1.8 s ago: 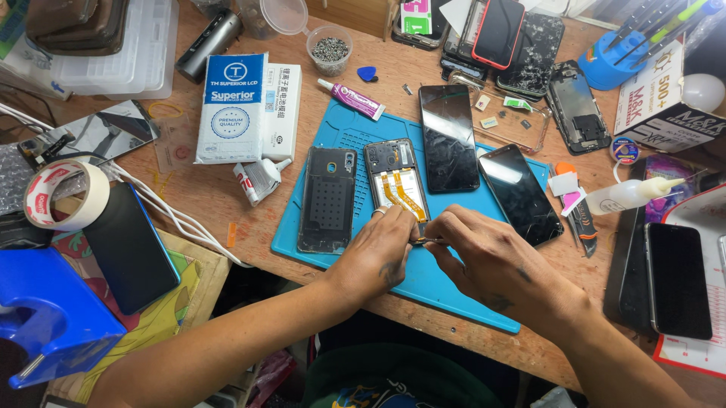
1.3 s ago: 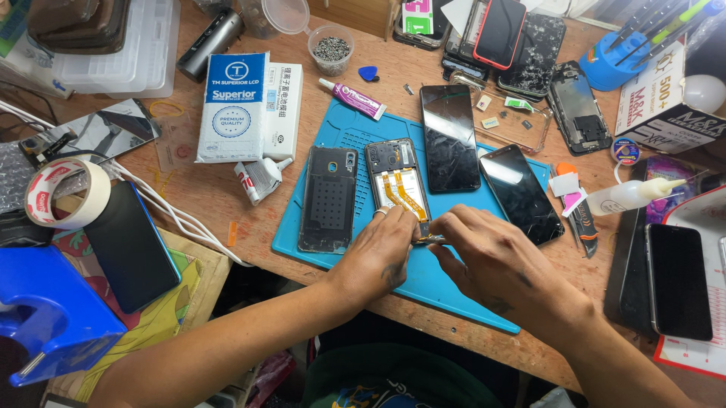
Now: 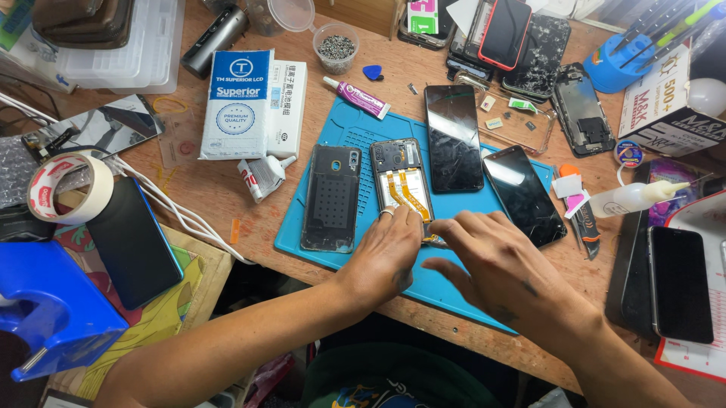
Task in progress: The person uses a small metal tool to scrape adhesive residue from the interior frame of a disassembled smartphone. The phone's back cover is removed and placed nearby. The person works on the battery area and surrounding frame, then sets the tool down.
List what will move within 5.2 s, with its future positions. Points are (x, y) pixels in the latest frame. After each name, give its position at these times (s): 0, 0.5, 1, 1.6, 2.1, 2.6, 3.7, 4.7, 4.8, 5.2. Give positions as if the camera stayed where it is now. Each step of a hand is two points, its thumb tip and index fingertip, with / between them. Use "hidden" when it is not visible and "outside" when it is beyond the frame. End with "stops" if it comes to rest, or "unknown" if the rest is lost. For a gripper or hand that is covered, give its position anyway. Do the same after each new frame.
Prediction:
small metal scraping tool with red end: (449, 241) (471, 238) (492, 234) (486, 233) (479, 237) (477, 238) (477, 233) (477, 232) (473, 231) (470, 229)
left hand: (402, 252)/(412, 234) (403, 249)/(417, 229) (411, 251)/(413, 229) (416, 237)/(409, 234) (421, 235)/(407, 232) (404, 240)/(399, 227) (401, 222)/(393, 220) (411, 232)/(409, 207) (413, 260)/(408, 238) (410, 252)/(406, 244)
right hand: (435, 265)/(433, 239) (439, 263)/(438, 249) (479, 249)/(483, 229) (471, 248)/(478, 229) (458, 249)/(466, 232) (457, 248)/(474, 237) (453, 233)/(470, 227) (447, 237)/(464, 224) stops

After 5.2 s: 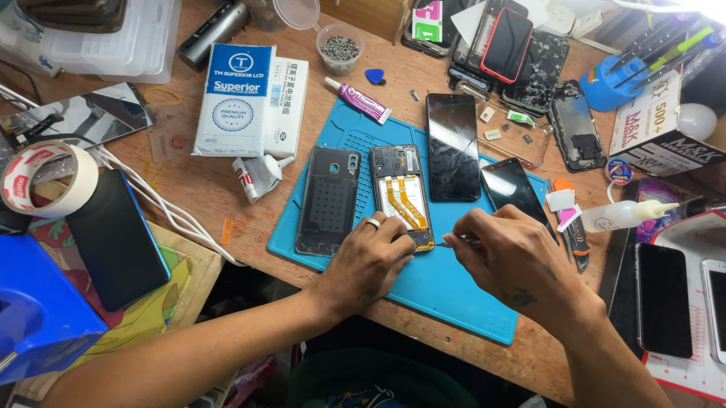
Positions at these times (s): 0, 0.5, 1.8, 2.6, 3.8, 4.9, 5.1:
small metal scraping tool with red end: (472, 241) (471, 241) (473, 243) (474, 242) (487, 247) stops
left hand: (408, 261)/(404, 253) (408, 260)/(406, 251) (407, 258)/(403, 252) (406, 261)/(403, 252) (422, 252)/(422, 246) (412, 271)/(424, 255) (418, 265)/(426, 254)
right hand: (448, 250)/(463, 240) (443, 238)/(460, 233) (451, 258)/(449, 224) (452, 255)/(461, 228) (471, 259)/(477, 241) (464, 253)/(469, 231) (463, 252)/(468, 230)

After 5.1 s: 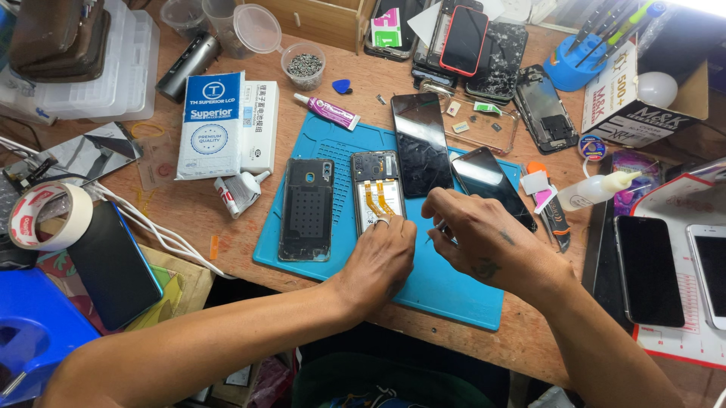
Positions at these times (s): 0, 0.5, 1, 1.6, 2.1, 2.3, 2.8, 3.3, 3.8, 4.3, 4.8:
opened smartphone with orange flex cables: (379, 204) (379, 204) (382, 207) (381, 209) (381, 209) (381, 209) (388, 222) (393, 243) (394, 242) (393, 243) (398, 247)
small metal scraping tool with red end: (447, 228) (443, 226) (444, 225) (443, 221) (440, 214) (442, 213) (439, 188) (418, 176) (411, 173) (418, 172) (446, 192)
left hand: (399, 257)/(404, 245) (404, 251)/(405, 243) (408, 261)/(406, 252) (338, 141)/(336, 147) (298, 43)/(298, 51) (304, 40)/(291, 41) (381, 171)/(386, 162) (388, 186)/(386, 188) (390, 186)/(387, 188) (394, 189)/(389, 189) (402, 182)/(400, 183)
right hand: (430, 237)/(432, 216) (428, 236)/(431, 216) (429, 234)/(433, 215) (430, 232)/(436, 213) (431, 230)/(436, 214) (431, 231)/(436, 212) (430, 202)/(445, 183) (421, 189)/(437, 170) (415, 185)/(430, 169) (425, 186)/(434, 168) (441, 207)/(448, 186)

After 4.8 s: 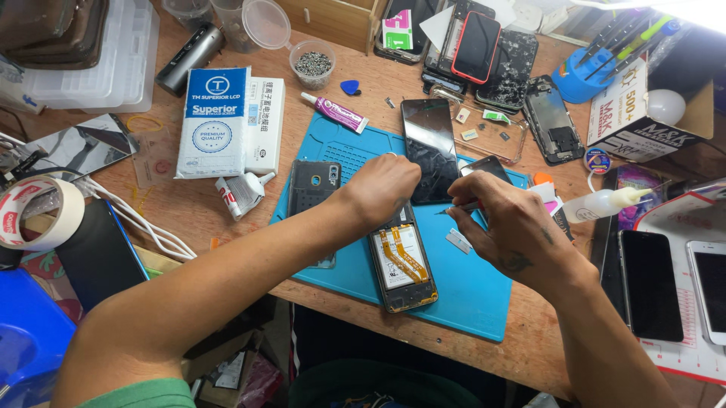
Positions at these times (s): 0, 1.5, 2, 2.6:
small metal scraping tool with red end: (470, 206) (438, 266) stops
left hand: (406, 187)/(404, 188) (370, 209)/(364, 206) (365, 201)/(371, 197) (378, 201)/(372, 188)
right hand: (451, 216)/(458, 195) (403, 317)/(428, 262) (441, 304)/(433, 247) (409, 306)/(424, 223)

